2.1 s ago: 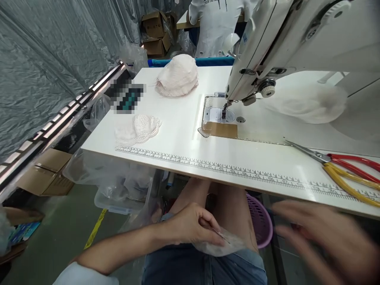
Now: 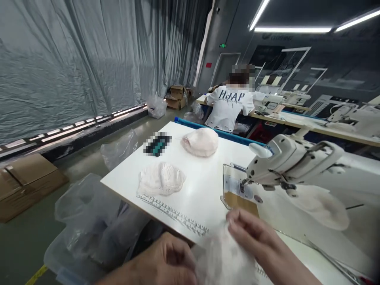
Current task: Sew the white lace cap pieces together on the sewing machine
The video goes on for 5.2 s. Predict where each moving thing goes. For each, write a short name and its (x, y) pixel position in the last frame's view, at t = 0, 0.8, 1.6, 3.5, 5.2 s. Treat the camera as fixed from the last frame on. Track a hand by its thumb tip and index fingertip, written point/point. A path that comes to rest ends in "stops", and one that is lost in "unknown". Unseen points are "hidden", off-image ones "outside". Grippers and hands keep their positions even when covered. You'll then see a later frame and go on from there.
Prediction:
scissors with red and yellow handles: (335, 268) hidden hidden outside outside
sewn white lace cap piece: (224, 257) (204, 141) stops
white lace panel: hidden hidden (173, 181) (230, 213) hidden
sheer white mesh lining: (321, 206) (321, 206) (321, 206) (321, 206) outside
left hand: outside/(198, 282) (193, 135)/(194, 128) (172, 169)/(174, 172) (244, 236)/(263, 240) unknown
right hand: (228, 221)/(232, 234) (210, 126)/(211, 124) (184, 178)/(185, 181) outside/(350, 276) outside

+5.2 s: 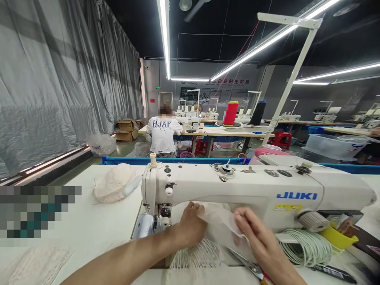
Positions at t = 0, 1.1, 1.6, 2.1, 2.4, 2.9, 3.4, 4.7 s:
sheer white mesh lining: (223, 226) hidden hidden hidden hidden hidden outside (211, 221)

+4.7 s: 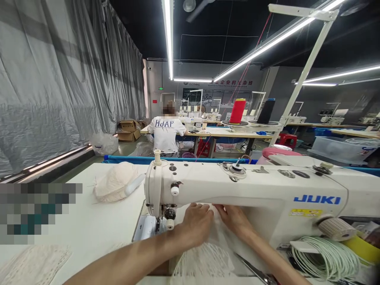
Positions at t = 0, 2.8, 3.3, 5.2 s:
white lace panel: hidden (132, 282) outside outside
white lace panel: (202, 267) (215, 248) (223, 255) (223, 255)
sheer white mesh lining: (218, 226) outside outside outside
left hand: (204, 228)/(212, 222) outside (150, 259)/(156, 258) (162, 263)/(161, 254)
right hand: (210, 200)/(210, 196) outside/(193, 259) (153, 280)/(155, 255) outside

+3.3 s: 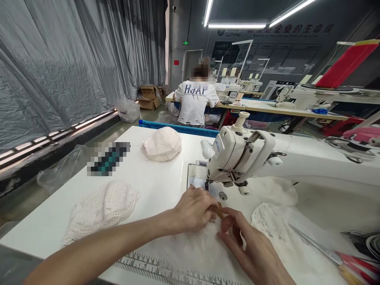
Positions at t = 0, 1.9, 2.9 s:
white lace panel: (199, 237) (210, 235) (203, 219)
sheer white mesh lining: (190, 250) (201, 246) (194, 232)
left hand: (214, 214)/(218, 214) (222, 218)/(219, 212) (212, 215)/(203, 206)
right hand: (222, 229)/(221, 212) (242, 247)/(229, 236) (226, 223)/(218, 219)

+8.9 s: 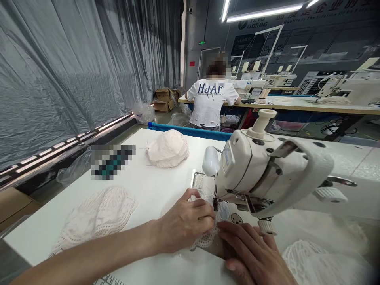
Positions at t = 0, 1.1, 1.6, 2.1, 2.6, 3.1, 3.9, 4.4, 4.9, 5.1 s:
white lace panel: (205, 218) (203, 210) (203, 205) (201, 200) (199, 197) (201, 245) (217, 275) (216, 260) (214, 252) (215, 245)
sheer white mesh lining: (181, 212) (176, 209) (176, 207) (178, 201) (179, 194) (178, 255) outside (201, 284) (197, 276) (198, 271)
left hand: (207, 219)/(210, 229) (219, 243)/(218, 227) (220, 236)/(217, 226) (219, 231)/(214, 219) (213, 222)/(206, 220) outside (224, 260)/(220, 233) (224, 233)/(221, 227) (207, 216)/(218, 217) (212, 225)/(212, 228)
right hand: (222, 259)/(220, 233) (228, 275)/(220, 242) (222, 266)/(220, 235) (223, 252)/(222, 222) (224, 252)/(221, 223) (228, 248)/(226, 222) (234, 251)/(223, 239) (241, 244)/(232, 227) (226, 257)/(222, 242) (227, 249)/(221, 234)

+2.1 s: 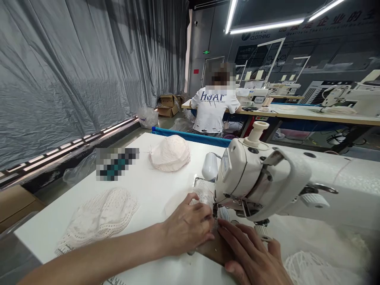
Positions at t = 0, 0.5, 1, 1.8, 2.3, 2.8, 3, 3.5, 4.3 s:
white lace panel: (201, 204) (199, 202) (200, 250) (214, 279) (213, 264) (212, 257) (213, 250) (215, 231) (214, 223)
sheer white mesh lining: (178, 204) (180, 198) (177, 258) outside outside (195, 280) (196, 275) hidden hidden
left hand: (217, 236)/(213, 224) (212, 227)/(205, 224) outside (221, 265)/(218, 238) (222, 238)/(220, 233) (206, 221)/(217, 222) (211, 230)/(211, 233) (214, 222)/(209, 226) (214, 237)/(214, 245)
right hand: (221, 257)/(221, 228) (222, 257)/(220, 229) (226, 254)/(225, 227) (232, 256)/(222, 244) (239, 250)/(230, 232) (224, 262)/(220, 247) (225, 254)/(220, 240) (224, 281)/(219, 237) (236, 265)/(226, 268)

